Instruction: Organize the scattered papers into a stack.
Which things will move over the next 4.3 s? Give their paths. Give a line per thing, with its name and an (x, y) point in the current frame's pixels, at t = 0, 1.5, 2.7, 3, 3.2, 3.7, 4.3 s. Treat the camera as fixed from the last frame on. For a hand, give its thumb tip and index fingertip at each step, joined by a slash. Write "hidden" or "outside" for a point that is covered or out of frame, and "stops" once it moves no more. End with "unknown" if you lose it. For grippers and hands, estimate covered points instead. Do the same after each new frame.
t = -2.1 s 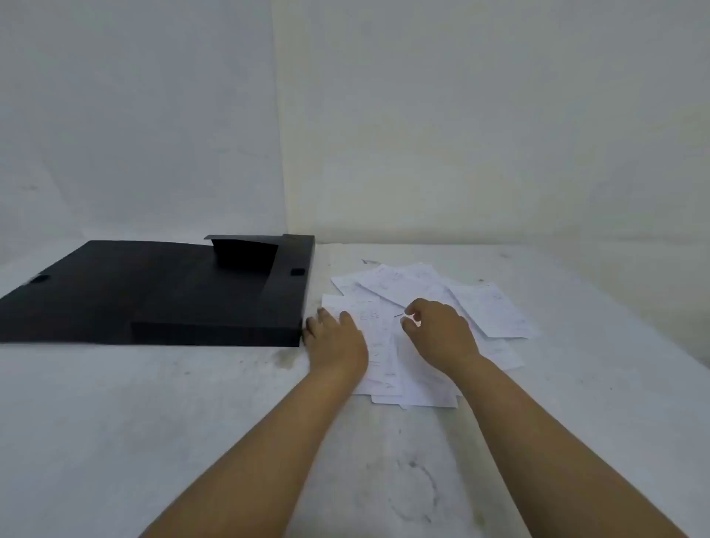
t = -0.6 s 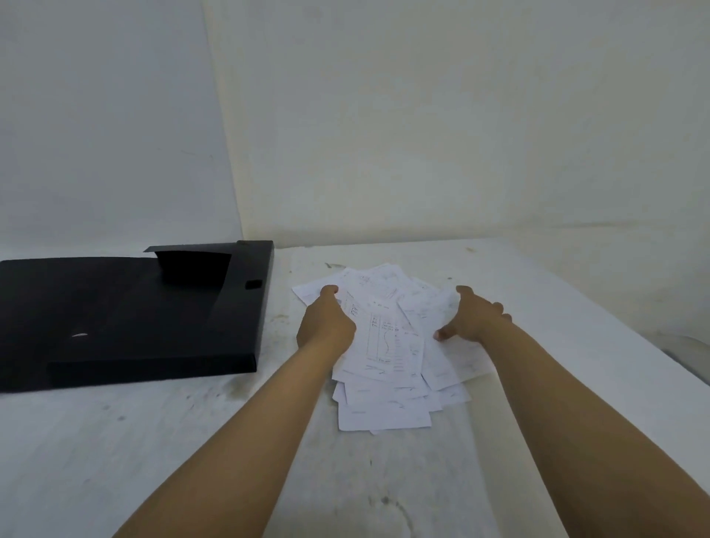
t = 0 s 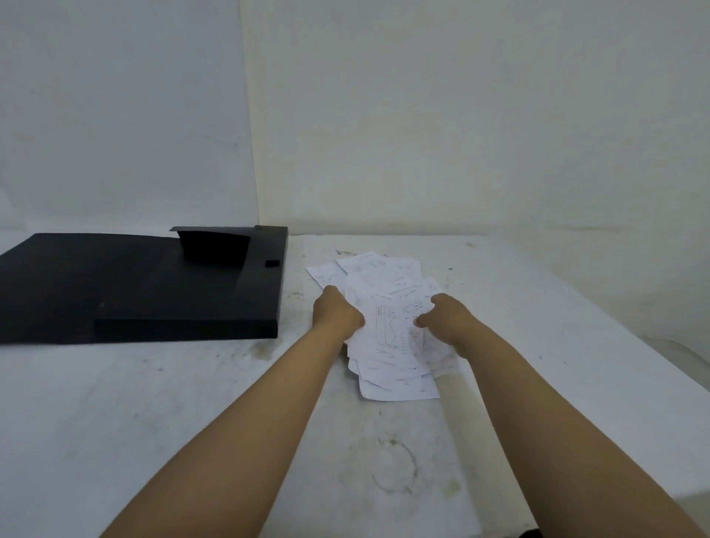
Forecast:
white paper receipts: (388, 324) (366, 302) (355, 300) (356, 287) (357, 276) (357, 268) (359, 267)
left hand: (361, 318)/(344, 292) (341, 295)/(326, 271) (319, 276)/(309, 268) (324, 271)/(323, 262) (327, 266)/(326, 255) (337, 261)/(341, 246) (334, 268)/(336, 254)
right hand: (420, 321)/(435, 308) (398, 305)/(384, 300) (386, 277)/(401, 250) (388, 272)/(392, 247) (399, 271)/(384, 257) (384, 274)/(379, 260) (383, 281)/(392, 256)

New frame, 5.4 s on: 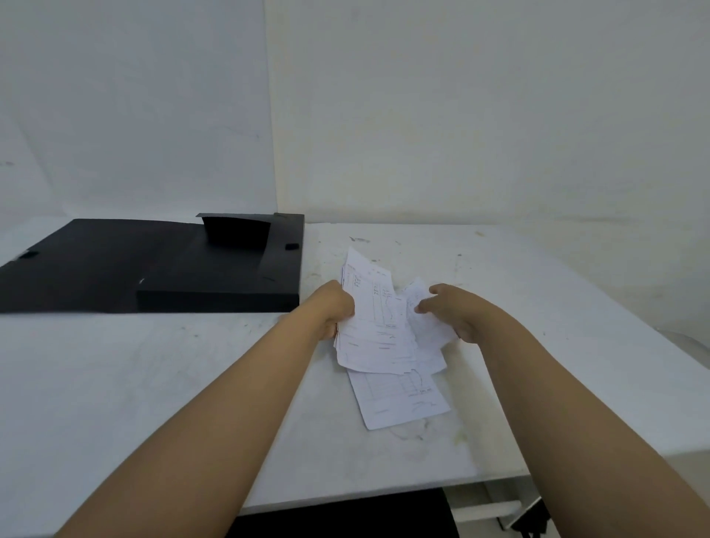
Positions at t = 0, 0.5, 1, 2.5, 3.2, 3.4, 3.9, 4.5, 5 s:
white paper receipts: (384, 325) (384, 309) (389, 255) (395, 229) (387, 229) (377, 248) (375, 251) (377, 259) (377, 257)
left hand: (347, 310)/(354, 300) (353, 304)/(350, 283) (348, 275)/(352, 239) (372, 238)/(367, 210) (361, 231)/(360, 212) (356, 250)/(354, 238) (358, 242)/(333, 188) (356, 249)/(358, 241) (355, 270)/(351, 255)
right hand: (415, 310)/(429, 293) (399, 311)/(415, 290) (407, 269)/(414, 248) (417, 243)/(420, 217) (404, 251)/(416, 228) (394, 261)/(406, 241) (396, 259)/(421, 206) (399, 254)/(404, 233) (393, 270)/(388, 253)

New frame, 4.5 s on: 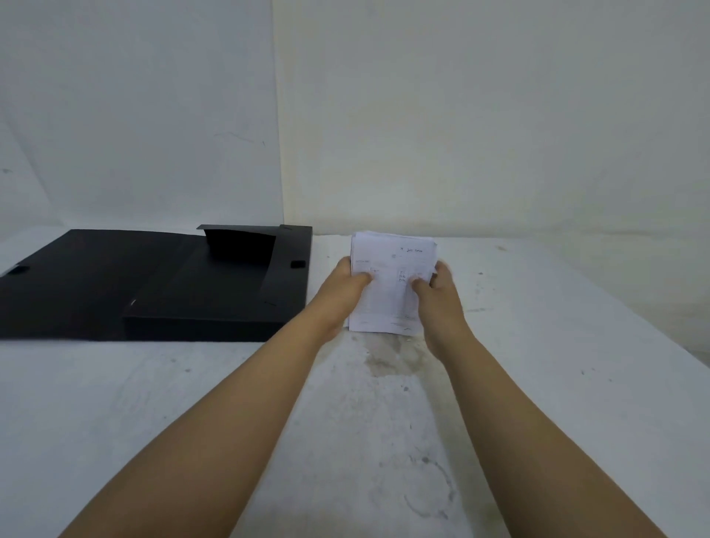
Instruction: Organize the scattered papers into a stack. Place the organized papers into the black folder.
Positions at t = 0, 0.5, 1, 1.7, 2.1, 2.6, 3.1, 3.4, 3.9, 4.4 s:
white paper receipts: (392, 283) (391, 280) (391, 275) (367, 243) (255, 221) (228, 268) (231, 277) (225, 274) (209, 273) (209, 273)
left hand: (368, 272)/(370, 262) (367, 295)/(363, 277) (348, 277)/(360, 260) (324, 251)/(328, 228) (213, 230)/(223, 209) (193, 272)/(211, 257) (202, 277)/(212, 261) (190, 262)/(198, 257) (40, 307)/outside (38, 302)/outside
right hand: (417, 279)/(423, 253) (409, 296)/(404, 275) (420, 283)/(409, 275) (393, 259)/(390, 247) (285, 229)/(292, 210) (249, 270)/(250, 260) (251, 279)/(254, 275) (242, 266)/(248, 262) (167, 307)/(181, 286) (173, 309)/(181, 297)

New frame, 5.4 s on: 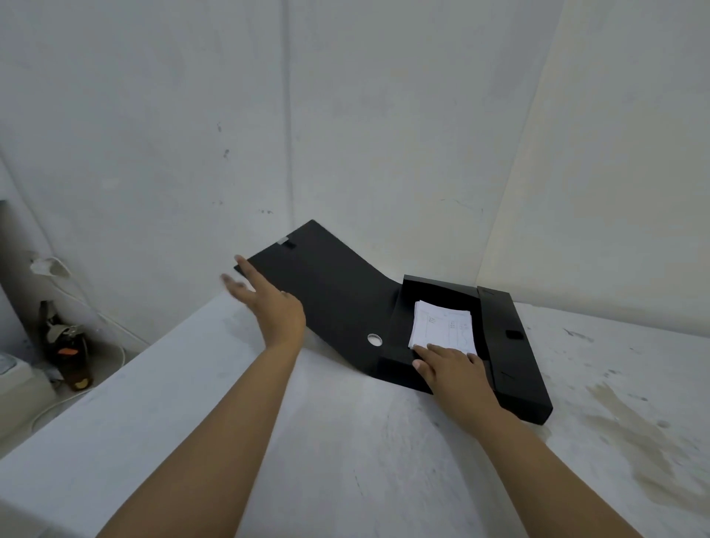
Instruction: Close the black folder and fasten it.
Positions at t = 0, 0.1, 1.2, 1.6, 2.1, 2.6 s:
black box folder: (399, 327) (401, 325) (466, 328) (459, 340) (454, 339) (450, 342)
left hand: (278, 297)/(232, 259) (285, 286)/(243, 247) (501, 356)/(491, 329) (494, 371)/(484, 348) (508, 345)/(481, 341) (491, 336)/(492, 319)
right hand: (417, 357)/(414, 343) (417, 359)/(417, 342) (524, 377)/(510, 370) (543, 340)/(536, 334) (511, 338)/(516, 321) (513, 334)/(513, 326)

